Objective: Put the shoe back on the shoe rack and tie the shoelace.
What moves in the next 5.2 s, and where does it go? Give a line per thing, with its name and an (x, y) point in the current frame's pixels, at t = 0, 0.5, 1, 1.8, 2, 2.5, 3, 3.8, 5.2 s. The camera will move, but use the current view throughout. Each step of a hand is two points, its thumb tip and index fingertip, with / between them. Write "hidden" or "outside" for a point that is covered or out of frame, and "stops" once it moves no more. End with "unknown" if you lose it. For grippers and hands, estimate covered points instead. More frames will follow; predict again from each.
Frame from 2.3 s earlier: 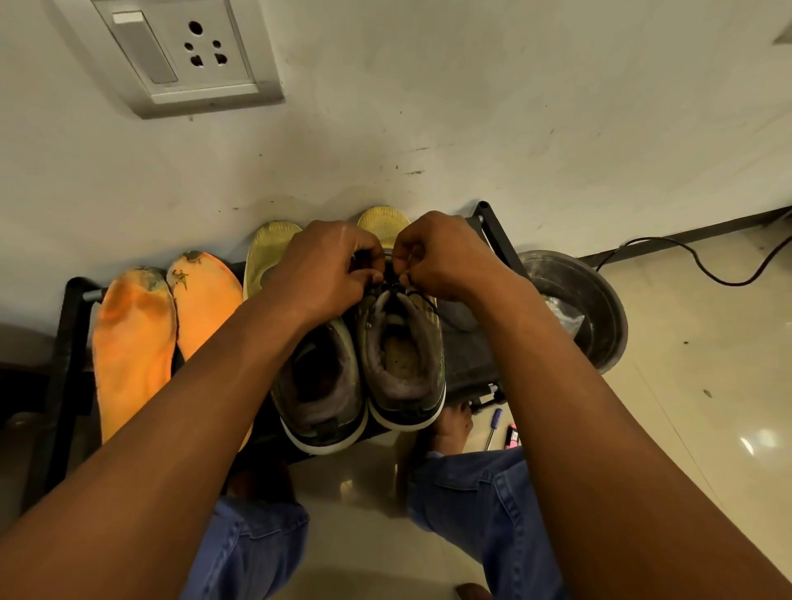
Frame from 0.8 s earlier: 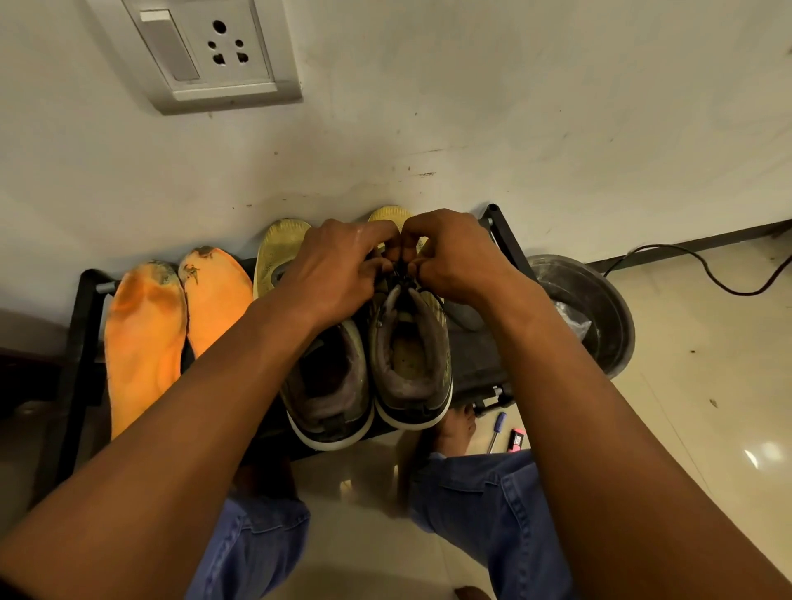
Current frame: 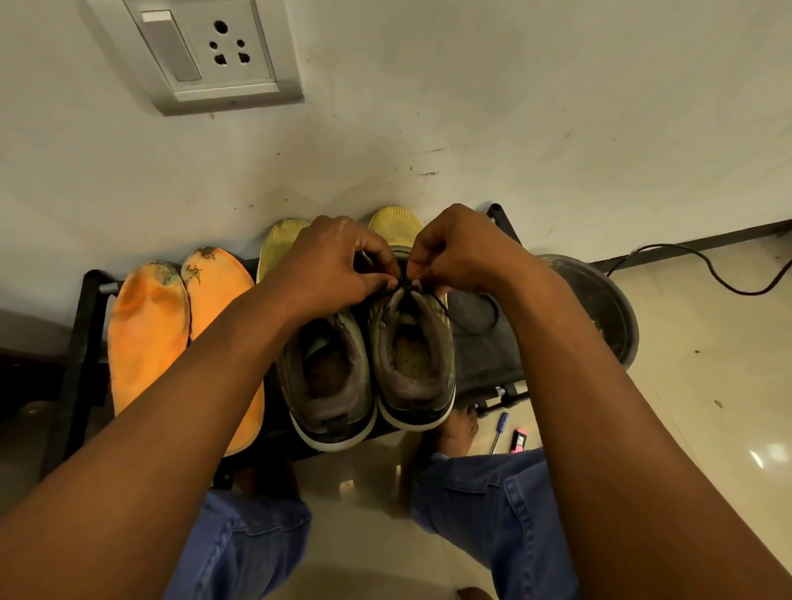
left hand: (394, 280)/(400, 272) (394, 277)/(397, 267) (398, 285)/(402, 275) (386, 272)/(400, 258) (389, 285)/(395, 266) (390, 288)/(399, 277) (385, 285)/(391, 282) (414, 296)/(401, 284) (391, 285)/(394, 280)
right hand: (423, 283)/(413, 277) (414, 267)/(415, 273) (418, 268)/(410, 275) (410, 267)/(409, 266) (429, 278)/(419, 276) (423, 291)/(416, 285) (423, 284)/(413, 281) (429, 294)/(428, 292) (436, 281)/(429, 285)

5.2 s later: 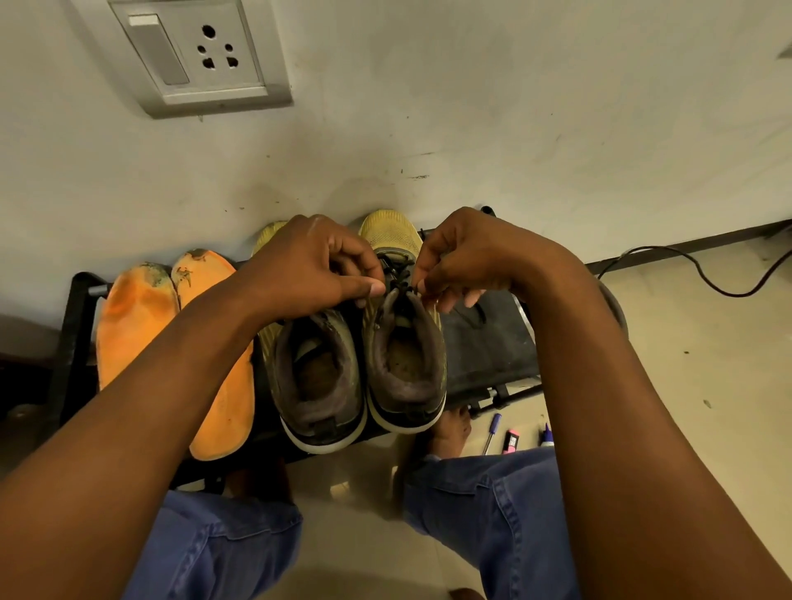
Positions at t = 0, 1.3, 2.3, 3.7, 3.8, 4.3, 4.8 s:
black shoelace: (398, 281) (395, 250) (393, 260) (396, 252) (401, 251) (397, 262) (394, 269)
left hand: (381, 288)/(384, 282) (388, 223)/(388, 194) (385, 245)/(384, 245) (378, 259)/(384, 260) (376, 264)/(381, 266) (372, 264)/(374, 267) (373, 260)/(377, 261)
right hand: (426, 283)/(420, 288) (395, 230)/(394, 235) (396, 266)/(396, 259) (423, 158)/(420, 189) (457, 137)/(442, 171) (447, 223)/(468, 227) (421, 274)/(424, 272)

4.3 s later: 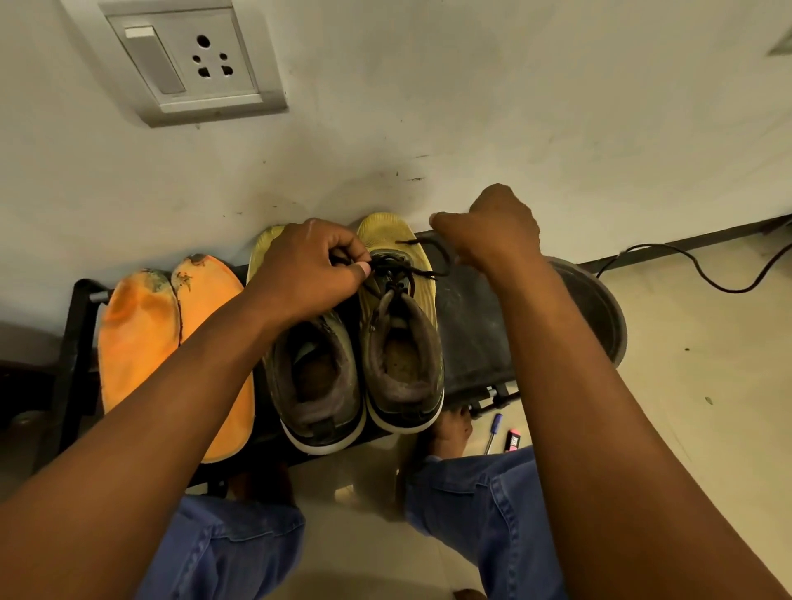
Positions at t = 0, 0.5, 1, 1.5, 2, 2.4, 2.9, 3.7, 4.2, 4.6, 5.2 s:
black shoelace: (394, 264) (390, 271) (390, 283) (394, 289) (397, 287) (393, 278) (391, 255) stops
left hand: (368, 266)/(371, 269) (369, 263)/(373, 263) (323, 266)/(324, 278) (339, 289)/(334, 296) (378, 294)/(378, 296) (376, 268)/(358, 290) (381, 223)/(383, 230) (388, 249)/(376, 222) (387, 266)/(376, 215) (387, 270)/(376, 210) (387, 268)/(372, 210)
right hand: (442, 224)/(463, 228) (417, 275)/(420, 273) (455, 293)/(459, 299) (469, 309)/(470, 319) (423, 297)/(432, 301) (409, 274)/(433, 295) (407, 229)/(398, 241) (396, 258)/(390, 237) (402, 268)/(392, 225) (402, 267)/(394, 220) (399, 269)/(390, 211)

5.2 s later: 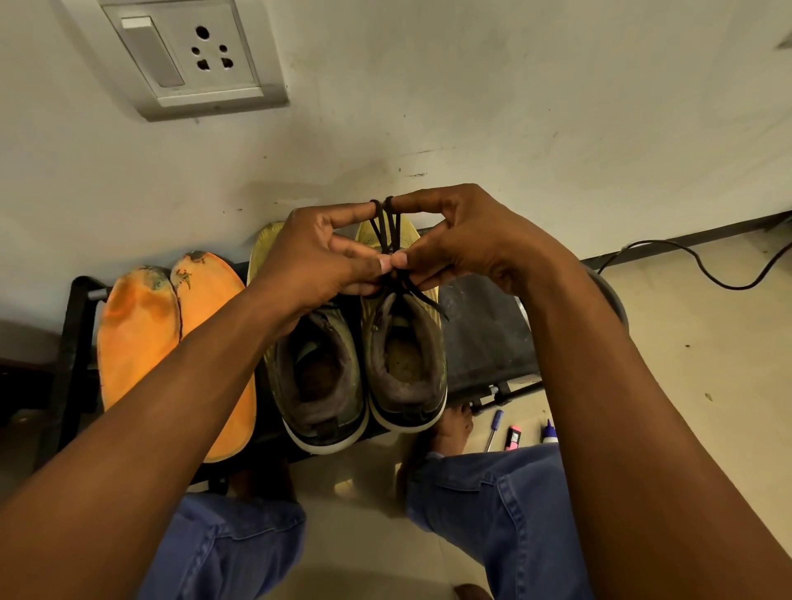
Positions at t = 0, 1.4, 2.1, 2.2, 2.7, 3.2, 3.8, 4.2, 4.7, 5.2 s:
black shoelace: (390, 247) (395, 261) (398, 267) (398, 269) (396, 269) (404, 279) (401, 276) (403, 279) (401, 274) (399, 271)
left hand: (390, 266)/(374, 206) (381, 255)/(373, 194) (393, 247)/(384, 245) (390, 254)/(381, 249) (385, 265)/(380, 247) (403, 265)/(393, 263) (404, 268)/(390, 258) (401, 264)/(393, 252) (396, 270)/(389, 231) (387, 265)/(390, 244)
right hand: (402, 267)/(392, 207) (398, 265)/(405, 255) stops

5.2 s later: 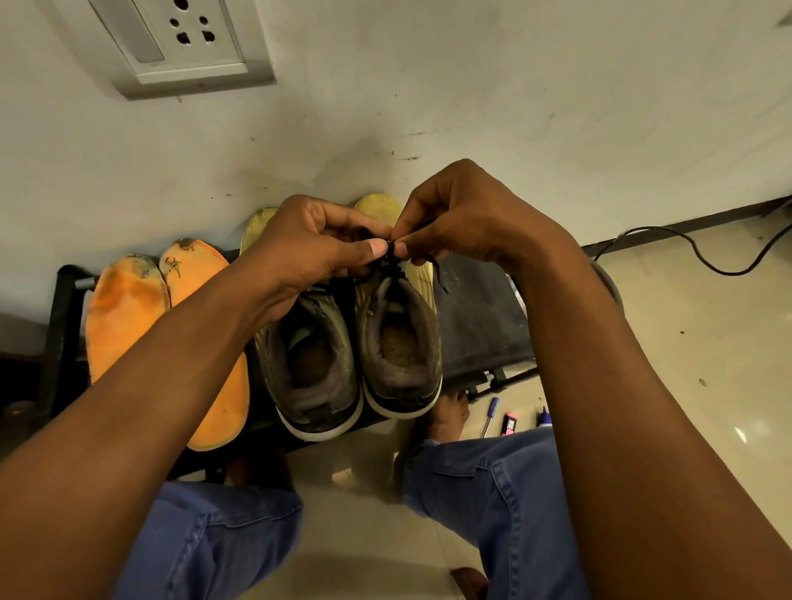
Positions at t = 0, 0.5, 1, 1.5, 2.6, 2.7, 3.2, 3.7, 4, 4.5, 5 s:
black shoelace: (391, 255) (396, 262) (389, 276) (395, 267) hidden hidden (357, 250) stops
black shoelace: (310, 290) (310, 290) (310, 290) (310, 290) (282, 278) (283, 279) (281, 279) (274, 282) (270, 283) (272, 289) (273, 293)
left hand: (380, 251)/(384, 230) (365, 265)/(366, 253) (345, 273)/(319, 250) (335, 221)/(332, 214) (260, 275)/(269, 256) (265, 277)/(272, 261) (259, 269)/(268, 266) (262, 246)/(268, 237) (248, 276)/(255, 268) (260, 298)/(270, 281) (261, 290)/(270, 280)
right hand: (400, 252)/(399, 243) (417, 262)/(422, 261) (439, 281)/(435, 285) (428, 226)/(414, 218) (308, 258)/(282, 258) (309, 260)/(285, 259) (306, 255)/(291, 254) (284, 254)/(292, 256) (296, 266)/(283, 261) (300, 276)/(285, 278) (303, 280)/(294, 279)

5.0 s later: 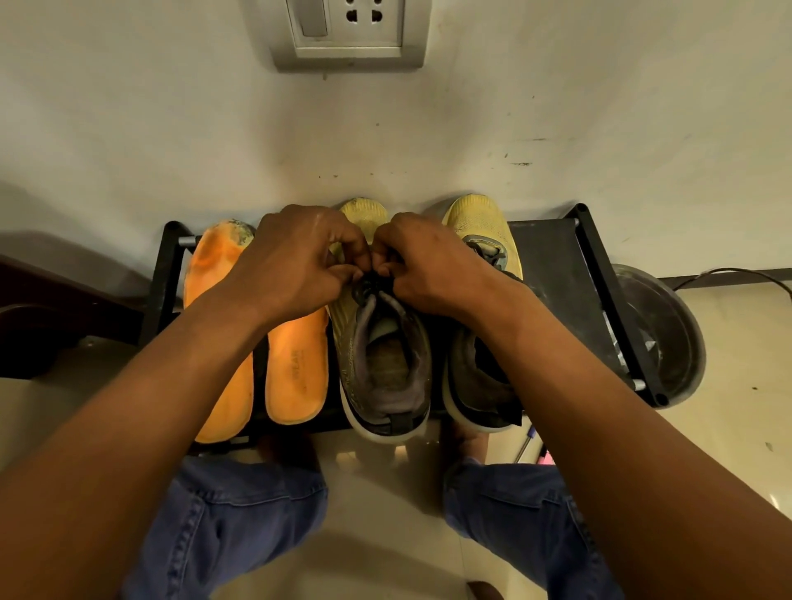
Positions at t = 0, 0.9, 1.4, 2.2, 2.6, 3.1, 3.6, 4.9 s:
left hand: (358, 276)/(371, 268) (357, 279)/(366, 270) (355, 275)/(360, 266) (363, 294)/(370, 275) (366, 295)/(374, 281) (362, 289)/(376, 284) (366, 281)/(376, 280) (274, 253)/(270, 216)

